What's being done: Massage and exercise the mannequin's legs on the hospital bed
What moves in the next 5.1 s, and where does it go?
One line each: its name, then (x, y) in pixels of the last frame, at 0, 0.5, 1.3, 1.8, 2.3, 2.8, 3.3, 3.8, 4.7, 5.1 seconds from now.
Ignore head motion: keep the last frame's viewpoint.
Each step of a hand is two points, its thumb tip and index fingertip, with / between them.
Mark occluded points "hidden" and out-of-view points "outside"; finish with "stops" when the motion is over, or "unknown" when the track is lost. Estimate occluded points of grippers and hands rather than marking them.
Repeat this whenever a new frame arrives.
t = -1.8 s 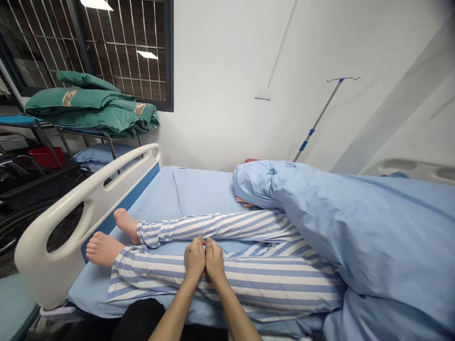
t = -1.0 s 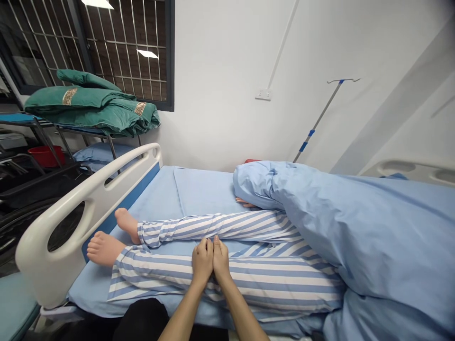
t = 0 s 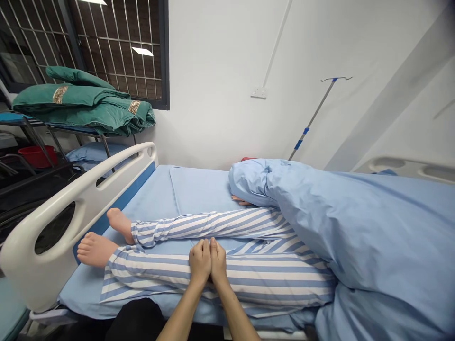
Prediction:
left hand: (208, 240)/(210, 252) (208, 243)/(210, 255) (222, 240)/(223, 253) (218, 244)/(220, 255) (217, 244)/(217, 255) (216, 242)/(214, 255) (208, 242)/(206, 254) (205, 243)/(204, 255) (163, 245)/(162, 250) (164, 245)/(164, 250)
right hand: (212, 240)/(208, 250) (212, 240)/(211, 251) (226, 241)/(221, 250) (230, 237)/(229, 252) (224, 250)/(221, 257) (220, 265)/(215, 265) (211, 265)/(207, 264) (232, 261)/(229, 264) stops

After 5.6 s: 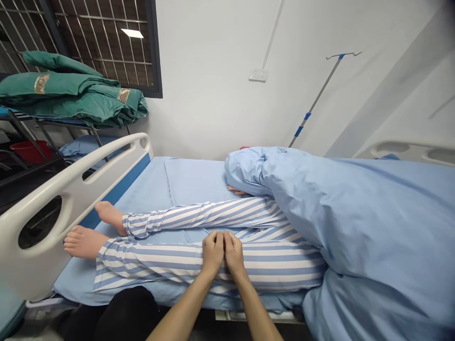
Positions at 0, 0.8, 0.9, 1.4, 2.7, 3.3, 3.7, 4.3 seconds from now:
left hand: (220, 231)/(220, 244) (221, 234)/(223, 244) (222, 233)/(224, 243) (228, 230)/(230, 241) (241, 232)/(242, 244) (244, 233)/(246, 245) (255, 225)/(255, 238) (253, 235)/(254, 247)
right hand: (225, 231)/(223, 242) (226, 235)/(224, 246) (226, 235)/(225, 245) (237, 233)/(232, 243) (238, 233)/(233, 230) (250, 235)/(246, 246) (262, 234)/(256, 243) (264, 233)/(262, 245)

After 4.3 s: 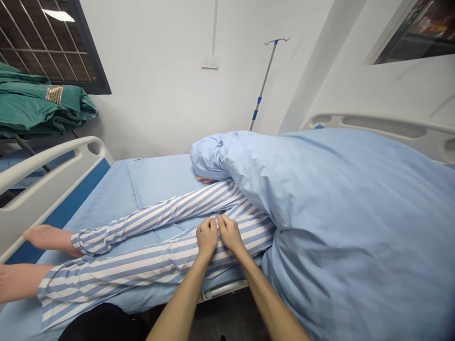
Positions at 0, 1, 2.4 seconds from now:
left hand: (212, 220)/(215, 231) (222, 218)/(225, 228) (235, 220)/(237, 228)
right hand: (219, 217)/(219, 228) (225, 214)/(227, 225) (244, 215)/(244, 225)

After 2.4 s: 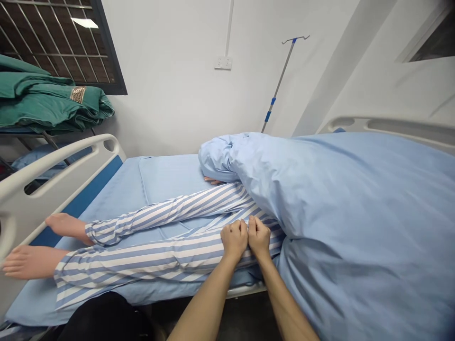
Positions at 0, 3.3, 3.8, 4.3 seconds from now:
mannequin leg in striped pajamas: (168, 211) (163, 214) (139, 194) (136, 198)
left hand: (240, 221)/(242, 230) (52, 281)/(65, 268) (5, 159)/(29, 160) (11, 173)/(26, 168)
right hand: (250, 217)/(250, 228) (77, 250)/(86, 233) (19, 185)/(43, 170) (8, 193)/(26, 169)

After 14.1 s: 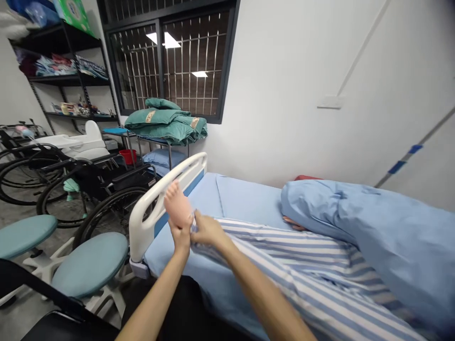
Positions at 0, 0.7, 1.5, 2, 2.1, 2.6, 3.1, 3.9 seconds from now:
mannequin leg in striped pajamas: (270, 276) (294, 273) (249, 279) (278, 266) (297, 255) (307, 243) (245, 256) (245, 268)
left hand: (191, 217)/(180, 212) (210, 190)/(197, 184) (189, 237)/(187, 236) (197, 210)/(188, 204) (230, 183)/(214, 171) (269, 163)/(242, 141) (189, 222)/(186, 216) (186, 240)/(186, 235)
right hand: (193, 236)/(194, 219) (209, 211)/(210, 193) (191, 255)/(192, 240) (201, 226)/(203, 208) (230, 200)/(226, 178) (257, 181)/(257, 156) (194, 237)/(195, 220) (186, 254)/(189, 231)

